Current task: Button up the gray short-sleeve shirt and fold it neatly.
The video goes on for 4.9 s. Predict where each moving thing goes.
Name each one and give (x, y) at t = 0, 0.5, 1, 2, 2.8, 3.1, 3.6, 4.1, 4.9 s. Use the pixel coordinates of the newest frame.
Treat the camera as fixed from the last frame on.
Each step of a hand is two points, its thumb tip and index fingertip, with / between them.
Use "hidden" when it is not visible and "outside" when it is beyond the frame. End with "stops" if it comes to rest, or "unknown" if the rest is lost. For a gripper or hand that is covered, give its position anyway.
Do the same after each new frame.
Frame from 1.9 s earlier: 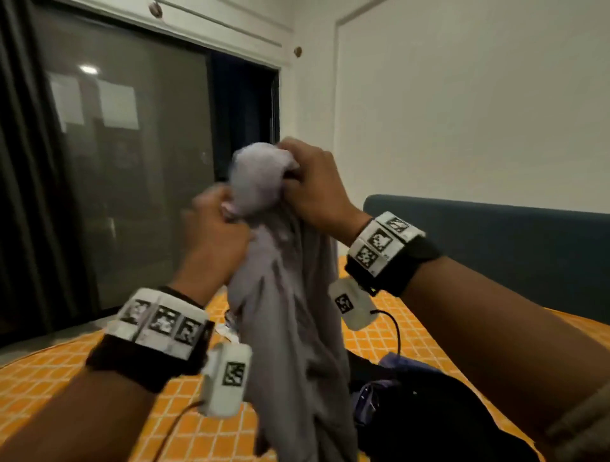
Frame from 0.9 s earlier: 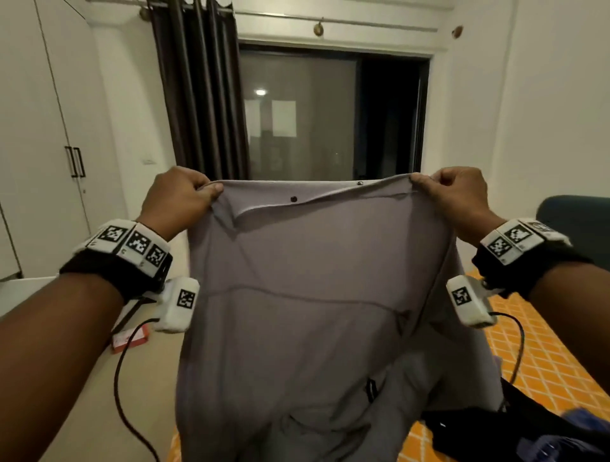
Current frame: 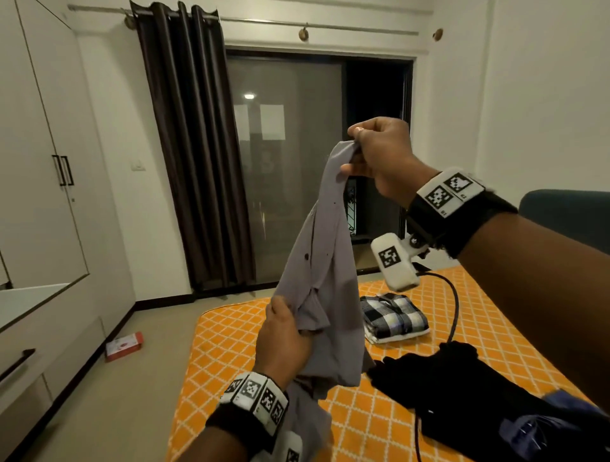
gray short-sleeve shirt: (322, 305) (289, 349) (278, 359) (245, 315) (247, 306) (263, 316) (260, 349) (277, 377) (284, 403)
left hand: (311, 326)/(294, 310) (266, 229)/(265, 247) (290, 242)/(269, 252) (268, 163)/(265, 177) (154, 119)/(155, 140) (158, 173)/(159, 179) (202, 268)/(198, 274) (258, 366)/(243, 361) (200, 427)/(186, 425)
right hand: (355, 130)/(351, 135) (289, 255)/(297, 224) (294, 225)/(289, 233) (262, 256)/(254, 224) (335, 232)/(339, 236) (361, 174)/(354, 182) (314, 261)/(311, 261) (291, 328)/(297, 327) (362, 394)/(379, 387)

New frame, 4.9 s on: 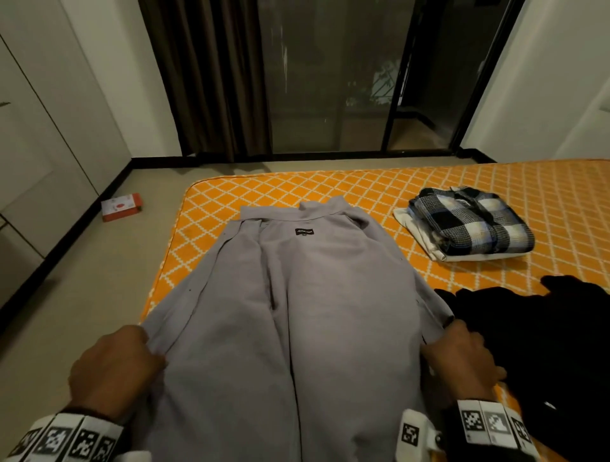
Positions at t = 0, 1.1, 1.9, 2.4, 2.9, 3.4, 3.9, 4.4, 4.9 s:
gray short-sleeve shirt: (300, 343) (302, 329) (306, 332) (304, 346) (312, 347) (287, 367) (296, 369) (298, 359) (299, 361)
left hand: (166, 363)/(142, 361) outside/(320, 459) (144, 276)/(138, 273) (280, 367)/(260, 346) outside (301, 420)/(297, 425) outside (310, 456)/(297, 447) (321, 440)/(310, 439)
right hand: (423, 345)/(451, 336) (347, 381)/(363, 377) (352, 399)/(362, 363) (343, 374)/(368, 373) (364, 427)/(390, 403) (350, 349)/(359, 333) (339, 455)/(354, 432) (328, 409)/(364, 414) (330, 404)/(332, 398)

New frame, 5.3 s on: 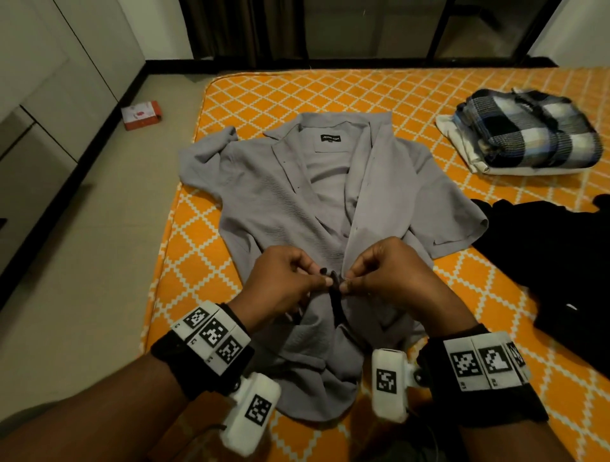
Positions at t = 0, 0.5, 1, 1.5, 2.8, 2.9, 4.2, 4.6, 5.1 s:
left hand: (329, 279)/(316, 279) (340, 296)/(333, 298) (342, 285)/(335, 285) (337, 279)/(332, 280) (337, 270)/(334, 281) (336, 269)/(335, 279) (341, 274)/(337, 281) (339, 264)/(339, 273) (361, 299)/(360, 304)
right hand: (341, 286)/(350, 283) (345, 294)/(351, 289) (343, 279)/(349, 274) (343, 282)/(348, 273) (346, 278)/(346, 266) (345, 280)/(346, 264) (348, 269)/(350, 266) (345, 272)/(348, 267) (362, 282)/(364, 286)

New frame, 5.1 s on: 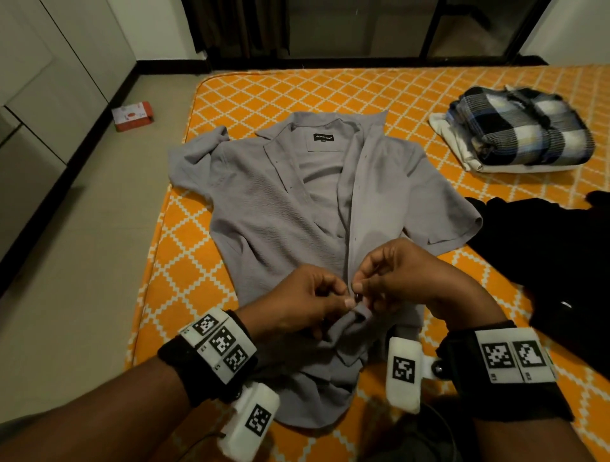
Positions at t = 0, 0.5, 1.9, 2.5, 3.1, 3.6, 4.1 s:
left hand: (354, 301)/(352, 306) (352, 316)/(355, 293) (347, 259)/(346, 264) (330, 257)/(329, 265) (343, 259)/(338, 264) (342, 249)/(342, 255) (337, 248)/(345, 259)
right hand: (354, 284)/(357, 288) (362, 277)/(385, 273) (355, 270)/(360, 263) (354, 281)/(366, 262) (369, 254)/(372, 254) (350, 259)/(354, 252) (348, 256)/(354, 250)

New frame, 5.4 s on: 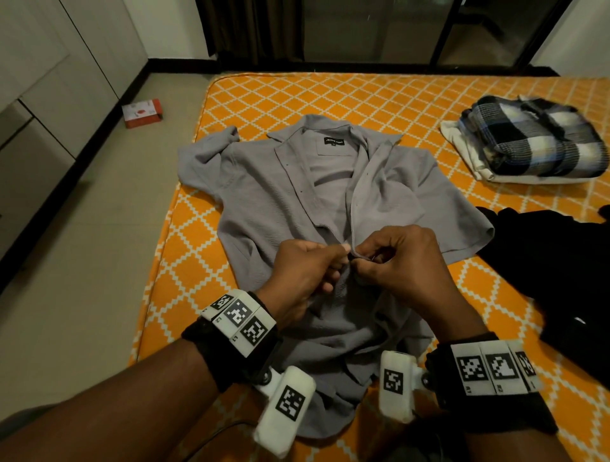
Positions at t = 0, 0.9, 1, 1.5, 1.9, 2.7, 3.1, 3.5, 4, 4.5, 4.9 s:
left hand: (346, 243)/(343, 258) (345, 258)/(344, 264) (346, 259)/(344, 266) (359, 289)/(355, 302) (330, 237)/(331, 240) (345, 233)/(333, 237) (338, 228)/(335, 226) (339, 231)/(336, 236) (330, 230)/(333, 232) (333, 231)/(335, 238) (333, 230)/(336, 238)
right hand: (357, 264)/(358, 259) (351, 256)/(357, 258) (351, 259)/(359, 260) (363, 240)/(376, 254) (367, 231)/(391, 212) (342, 235)/(347, 235) (346, 234)/(348, 233) (346, 225)/(351, 224) (350, 228)/(350, 228) (344, 233)/(341, 228) (342, 234)/(343, 227)

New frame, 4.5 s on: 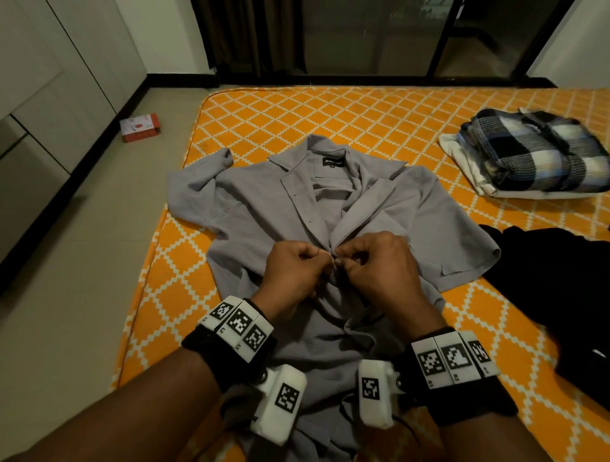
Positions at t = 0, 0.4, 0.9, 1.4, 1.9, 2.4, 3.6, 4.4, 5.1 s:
gray short-sleeve shirt: (329, 281) (329, 281) (329, 282) (328, 283) (328, 283) (331, 294) (334, 294) (331, 296) (330, 299)
left hand: (327, 255)/(330, 262) (328, 253)/(331, 262) (331, 247)/(327, 258) (327, 248)/(332, 256) (354, 276)/(343, 296) (340, 256)/(318, 276) (345, 261)/(334, 263) (334, 255)/(333, 257) (320, 253)/(323, 257)
right hand: (339, 257)/(336, 251) (337, 258)/(338, 251) (334, 264)/(331, 256) (330, 256)/(342, 257) (358, 244)/(366, 254) (358, 261)/(381, 263) (364, 238)/(368, 238) (334, 254)/(343, 252) (334, 262)/(333, 255)

